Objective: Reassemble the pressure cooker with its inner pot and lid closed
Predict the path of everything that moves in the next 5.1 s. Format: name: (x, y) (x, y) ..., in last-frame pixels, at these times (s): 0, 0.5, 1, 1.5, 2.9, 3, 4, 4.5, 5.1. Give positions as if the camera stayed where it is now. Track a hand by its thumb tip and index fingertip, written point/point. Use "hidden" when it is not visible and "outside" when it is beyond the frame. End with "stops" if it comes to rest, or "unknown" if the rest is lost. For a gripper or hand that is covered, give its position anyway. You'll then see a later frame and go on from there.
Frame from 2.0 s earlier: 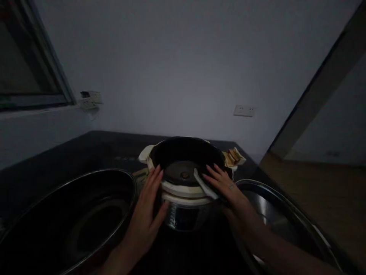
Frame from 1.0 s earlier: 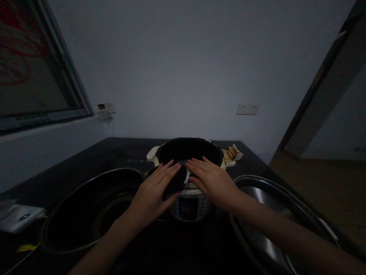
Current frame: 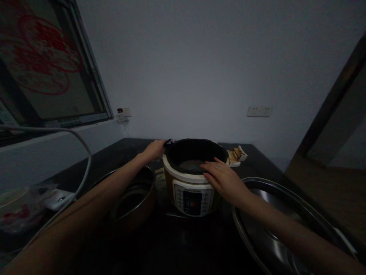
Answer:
black cloth with white edging: (166, 144) (167, 147) (171, 149) (174, 135) (180, 138) (181, 138) (234, 151) (235, 158) (235, 160)
left hand: (164, 147)/(169, 143) (166, 151)/(169, 147) (171, 149)/(173, 142) (180, 136)/(179, 137) unknown
right hand: (205, 174)/(199, 168) (206, 174)/(199, 169) (206, 175)/(199, 173) (206, 175)/(200, 173) (206, 175)/(201, 174) (206, 175)/(200, 174) (241, 186)/(229, 182) (251, 166)/(247, 156) (258, 176)/(252, 169)

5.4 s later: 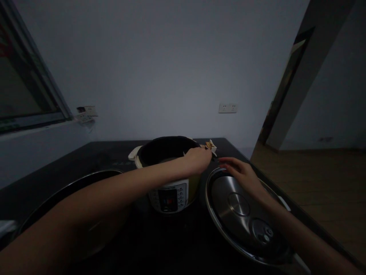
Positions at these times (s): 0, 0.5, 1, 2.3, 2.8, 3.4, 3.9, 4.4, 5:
black cloth with white edging: (209, 157) (193, 163) (179, 179) (190, 179) (190, 204) (182, 167) (184, 209) (155, 201) (173, 189)
left hand: (205, 157)/(207, 156) (203, 181)/(205, 173) (181, 194)/(191, 182) (195, 194)/(201, 184) (186, 213)/(193, 209) (183, 193)/(194, 188) (175, 218)/(189, 218) (146, 198)/(166, 209) (169, 202)/(191, 205)
right hand: (223, 164)/(219, 160) (219, 165)/(216, 163) (212, 164)/(208, 163) (193, 159)/(185, 157) (192, 162)/(185, 162) stops

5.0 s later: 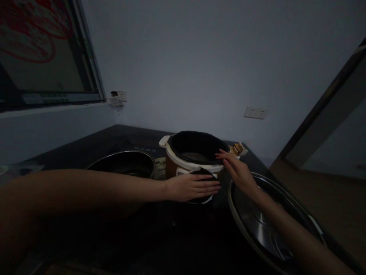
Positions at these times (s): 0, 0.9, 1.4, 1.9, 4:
black cloth with white edging: (202, 182) hidden hidden (163, 208) (166, 176)
right hand: (223, 161)/(216, 159) (224, 163)/(217, 159) (223, 163)/(216, 160) (223, 164)/(216, 160) (217, 169)/(215, 163)

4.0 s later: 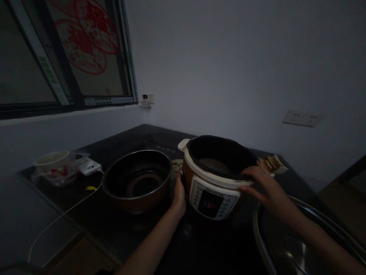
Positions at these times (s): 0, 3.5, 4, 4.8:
black cloth with white edging: (182, 180) hidden hidden (183, 158)
left hand: (180, 170)/(187, 167) (178, 159)/(186, 156) unknown
right hand: (241, 185)/(239, 176) (241, 183)/(236, 182) (234, 181)/(236, 186) (198, 180)/(207, 171)

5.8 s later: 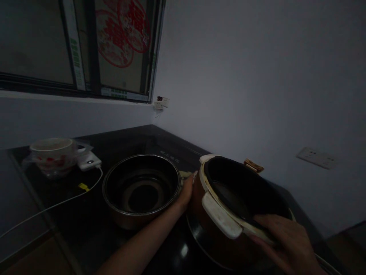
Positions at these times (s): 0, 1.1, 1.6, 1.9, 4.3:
black cloth with white edging: hidden (189, 190) (200, 178) (198, 186) (192, 185)
right hand: (258, 233)/(254, 223) (254, 228)/(250, 222) (225, 205)/(229, 208) (228, 205)/(230, 214) (239, 217)/(237, 222)

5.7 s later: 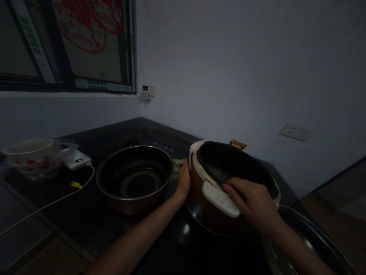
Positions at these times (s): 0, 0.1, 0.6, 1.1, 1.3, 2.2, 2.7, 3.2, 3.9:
black cloth with white edging: (190, 163) (188, 165) (193, 195) (187, 188) (188, 192) (206, 236) (229, 236) (249, 235) (261, 197)
brown and white pressure cooker base: (231, 189) (231, 190) (226, 185) (220, 180) (216, 177) (213, 177) (213, 177) (213, 176) (215, 179)
left hand: (187, 162)/(193, 158) (187, 169)/(190, 161) (199, 201)/(187, 177) (194, 195)/(184, 173) (194, 196)/(185, 177) (196, 224)/(200, 218) (241, 228)/(250, 214) (239, 184)/(239, 173) (235, 189)/(239, 180)
right hand: (224, 186)/(224, 193) (224, 186)/(224, 193) (211, 174)/(213, 179) (196, 158)/(199, 163) (192, 151)/(192, 156) (234, 252)/(237, 230) unknown

